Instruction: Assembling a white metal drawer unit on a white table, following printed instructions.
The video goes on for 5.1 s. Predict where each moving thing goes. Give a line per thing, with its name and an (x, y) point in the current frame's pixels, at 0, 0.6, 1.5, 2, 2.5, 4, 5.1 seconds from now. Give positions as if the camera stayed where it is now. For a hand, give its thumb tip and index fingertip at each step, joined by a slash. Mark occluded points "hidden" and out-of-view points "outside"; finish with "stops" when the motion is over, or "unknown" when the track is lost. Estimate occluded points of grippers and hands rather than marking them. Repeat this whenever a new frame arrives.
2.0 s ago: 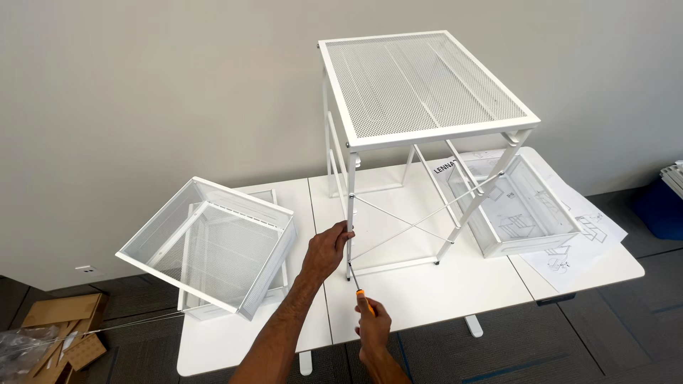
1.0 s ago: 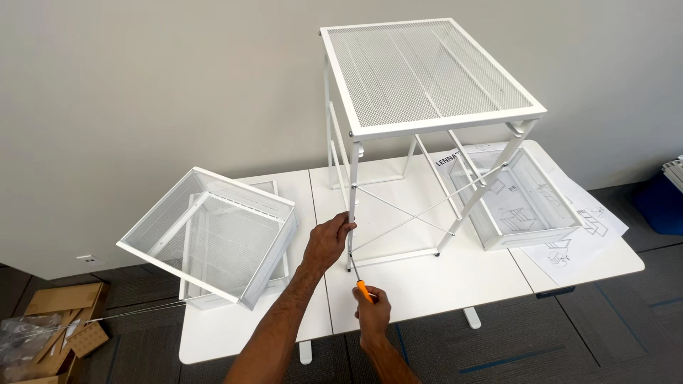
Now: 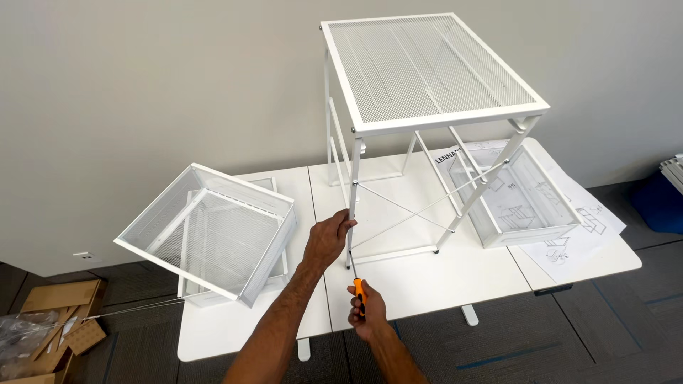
orange-handled screwdriver: (357, 283) (359, 283) (362, 280) (356, 283) (355, 284) (354, 285) (470, 268)
right hand: (365, 279)/(350, 288) (365, 279)/(350, 284) (358, 281)/(365, 278) (356, 275)/(351, 285) (359, 277)/(348, 284) (355, 272)/(346, 274) (456, 266)/(460, 255)

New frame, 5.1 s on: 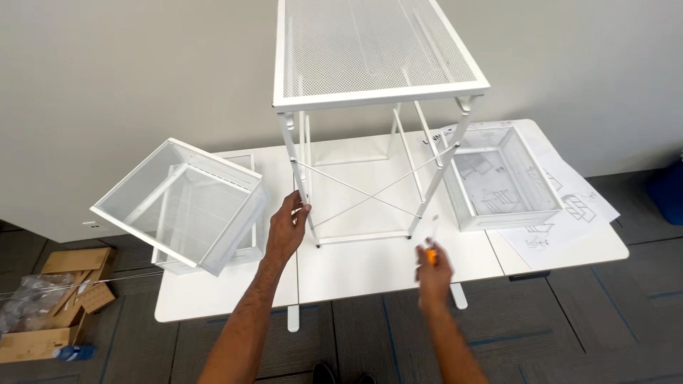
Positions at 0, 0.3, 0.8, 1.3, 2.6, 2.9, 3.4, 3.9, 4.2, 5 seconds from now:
white metal drawer unit frame with mesh top: (371, 119) (368, 121) (371, 122) (379, 113) (391, 132) (387, 130) (380, 127) (378, 128) (376, 121) (379, 123)
orange-handled screwdriver: (432, 252) (463, 203) (458, 189) (461, 181) (463, 208) (470, 188) (475, 183) (409, 243) (424, 237) (461, 156)
left hand: (305, 205)/(299, 190) (312, 206)/(305, 191) (313, 205)/(307, 186) (311, 205)/(301, 190) (333, 237)/(329, 231) (360, 251)/(356, 243) (388, 244)/(379, 233) (284, 167)/(262, 148) (290, 160)/(287, 149) (359, 223)/(348, 218)
right hand: (417, 249)/(424, 239) (453, 195)/(455, 190) (435, 183)/(448, 176) (437, 180)/(445, 169) (443, 207)/(448, 198) (454, 187)/(460, 180) (456, 180)/(455, 173) (386, 241)/(396, 228) (402, 233)/(412, 222) (452, 154)/(458, 146)

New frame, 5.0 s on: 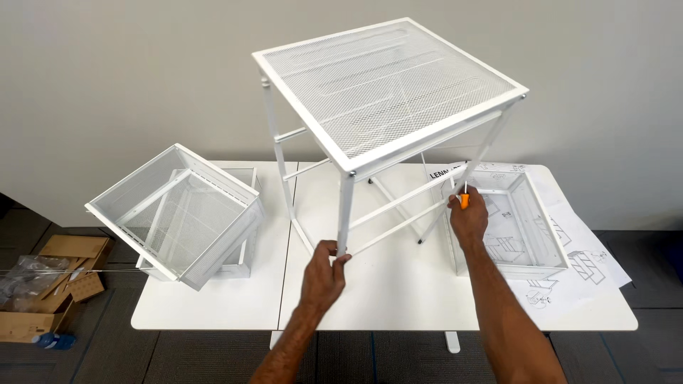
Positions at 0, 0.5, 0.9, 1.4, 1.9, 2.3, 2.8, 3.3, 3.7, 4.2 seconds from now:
white metal drawer unit frame with mesh top: (379, 158) (363, 162) (365, 159) (382, 158) (377, 161) (368, 160) (365, 165) stops
orange-handled screwdriver: (464, 197) (444, 231) (393, 288) (433, 268) (438, 253) (432, 253) (450, 282) (440, 317) (441, 293) (448, 305)
left hand: (349, 255)/(339, 248) (388, 267)/(379, 257) (280, 212)/(259, 195) (301, 228)/(306, 218) (309, 244)/(306, 234) (300, 242)/(296, 228) (301, 275)/(288, 265) (424, 324)/(420, 313) (439, 305)/(432, 294) (467, 247)/(453, 248)
right hand: (455, 195)/(463, 187) (433, 226)/(428, 227) (375, 287)/(387, 269) (423, 263)/(430, 254) (428, 252)/(437, 241) (422, 253)/(429, 241) (441, 281)/(442, 275) (433, 314)/(440, 305) (440, 301)/(443, 292) (545, 261)/(556, 261)

